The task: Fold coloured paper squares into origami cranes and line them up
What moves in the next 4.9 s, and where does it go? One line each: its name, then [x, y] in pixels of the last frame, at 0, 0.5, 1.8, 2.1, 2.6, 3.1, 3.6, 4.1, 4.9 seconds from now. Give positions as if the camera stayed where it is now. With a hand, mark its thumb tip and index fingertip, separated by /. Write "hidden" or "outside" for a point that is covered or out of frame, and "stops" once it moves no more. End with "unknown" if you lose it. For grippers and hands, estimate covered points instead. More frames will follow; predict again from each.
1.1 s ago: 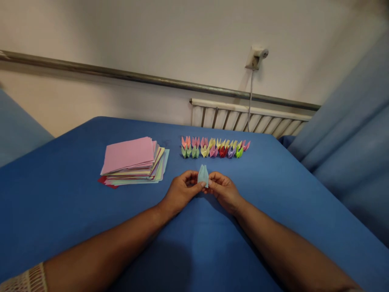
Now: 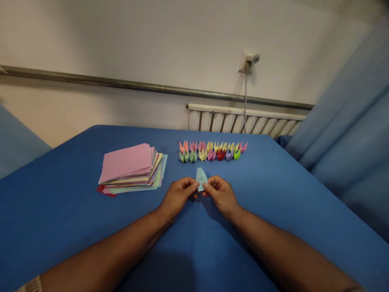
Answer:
left hand: [202, 183]/[199, 189] [204, 184]/[199, 188] [203, 183]/[200, 179] [202, 183]/[197, 178] [204, 185]/[202, 185] [202, 183]/[200, 180] [202, 183]/[199, 178] [202, 184]/[197, 177] [203, 183]/[200, 184]

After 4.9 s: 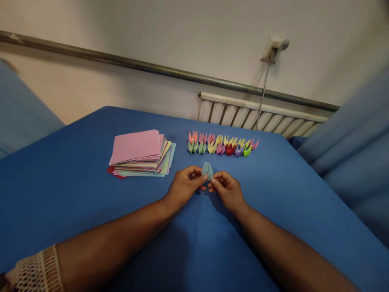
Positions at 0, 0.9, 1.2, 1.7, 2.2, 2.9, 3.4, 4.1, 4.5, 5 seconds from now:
light blue origami crane: [207, 171] [209, 175] [210, 176] [212, 178] [211, 178] [210, 174] [212, 173] [211, 172] [209, 173] [205, 175]
left hand: [211, 176]/[207, 176] [214, 180]/[209, 175] [214, 180]/[209, 174] [216, 182]/[213, 177] [216, 182]/[211, 177] [214, 180]/[211, 173] [208, 174]/[208, 171] [208, 171]/[205, 173] [214, 178]/[214, 181] [213, 176]/[211, 176]
right hand: [211, 179]/[212, 181] [216, 180]/[216, 177] [217, 177]/[215, 177] [219, 175]/[217, 178] [219, 173]/[219, 176] [207, 184]/[205, 191] [207, 182]/[206, 189] [208, 181]/[207, 187] [208, 182]/[207, 189] [206, 186]/[205, 196]

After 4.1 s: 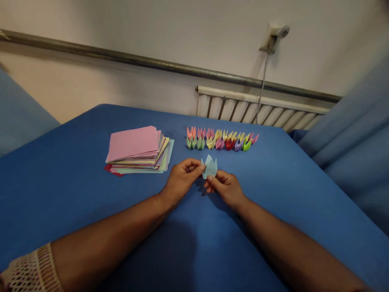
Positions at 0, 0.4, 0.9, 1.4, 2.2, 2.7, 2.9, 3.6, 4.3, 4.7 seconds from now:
light blue origami crane: [210, 167] [207, 168] [204, 170] [207, 173] [207, 174] [206, 173] stops
left hand: [207, 166]/[203, 168] [213, 173]/[213, 176] [211, 171]/[209, 171] [214, 174]/[213, 173] [216, 176]/[212, 177] [215, 175]/[212, 174] [214, 175]/[212, 174] [212, 172]/[211, 170] [212, 171]/[211, 171] [211, 171]/[209, 172]
right hand: [207, 176]/[206, 183] [207, 177]/[206, 185] [205, 181]/[205, 192] [215, 172]/[214, 171] [217, 178]/[210, 173] [216, 178]/[212, 177] [217, 178]/[212, 177] [216, 175]/[214, 176] [214, 176]/[212, 179] [209, 180]/[208, 179]

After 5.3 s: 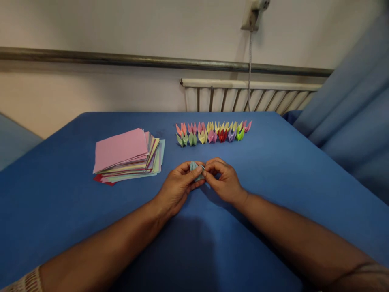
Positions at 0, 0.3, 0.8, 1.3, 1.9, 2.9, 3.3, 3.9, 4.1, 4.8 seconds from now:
left hand: [202, 168]/[201, 166] [202, 167]/[199, 171] [204, 169]/[202, 168] [200, 165]/[201, 165] [202, 172]/[199, 170] [203, 174]/[201, 171] [201, 172]/[196, 172] [198, 171]/[195, 172] stops

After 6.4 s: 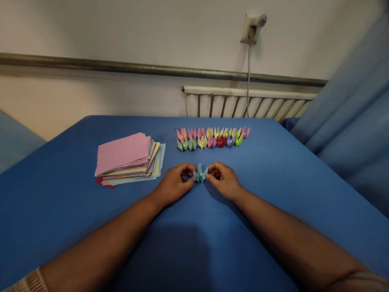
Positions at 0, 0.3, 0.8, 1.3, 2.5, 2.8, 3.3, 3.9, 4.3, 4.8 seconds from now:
light blue origami crane: [200, 174] [201, 177] [200, 176] [197, 182] [196, 184] [196, 185] [199, 183] [200, 178] [201, 172] [248, 139]
left hand: [196, 179]/[197, 172] [197, 177]/[197, 181] [197, 181]/[199, 175] [197, 174]/[201, 169] [195, 167]/[200, 170] [197, 175]/[199, 176] [197, 174]/[197, 176] [195, 170]/[196, 170] [196, 172]/[196, 173] [195, 170]/[194, 173]
right hand: [207, 176]/[207, 173] [207, 173]/[208, 178] [206, 178]/[206, 174] [204, 179]/[204, 182] [204, 182]/[204, 184] [204, 182]/[204, 185] [207, 180]/[206, 182] [209, 177]/[207, 177] [209, 172]/[208, 172] [250, 137]/[254, 140]

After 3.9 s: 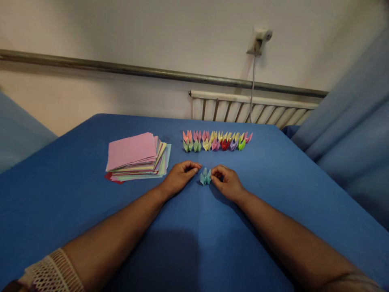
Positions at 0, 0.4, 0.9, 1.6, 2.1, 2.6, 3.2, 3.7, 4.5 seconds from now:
light blue origami crane: [205, 178] [207, 172] [251, 143] [247, 142] stops
pink paper square: [131, 151] [131, 151] [131, 151] [131, 151] [131, 151] [131, 151] [131, 151] [131, 151] [140, 135]
left hand: [201, 170]/[201, 170] [202, 172]/[201, 173] [200, 170]/[199, 172] [199, 169]/[199, 172] [199, 169]/[199, 172] [199, 170]/[199, 173] [188, 167]/[192, 160] [151, 150]/[142, 150] [132, 140]/[128, 138]
right hand: [213, 178]/[211, 177] [213, 172]/[212, 172] [253, 141]/[257, 144] [249, 142]/[250, 143] [249, 143]/[249, 143] [255, 144]/[255, 142] [214, 160]/[215, 159] [213, 160]/[212, 159] [211, 161]/[210, 159]

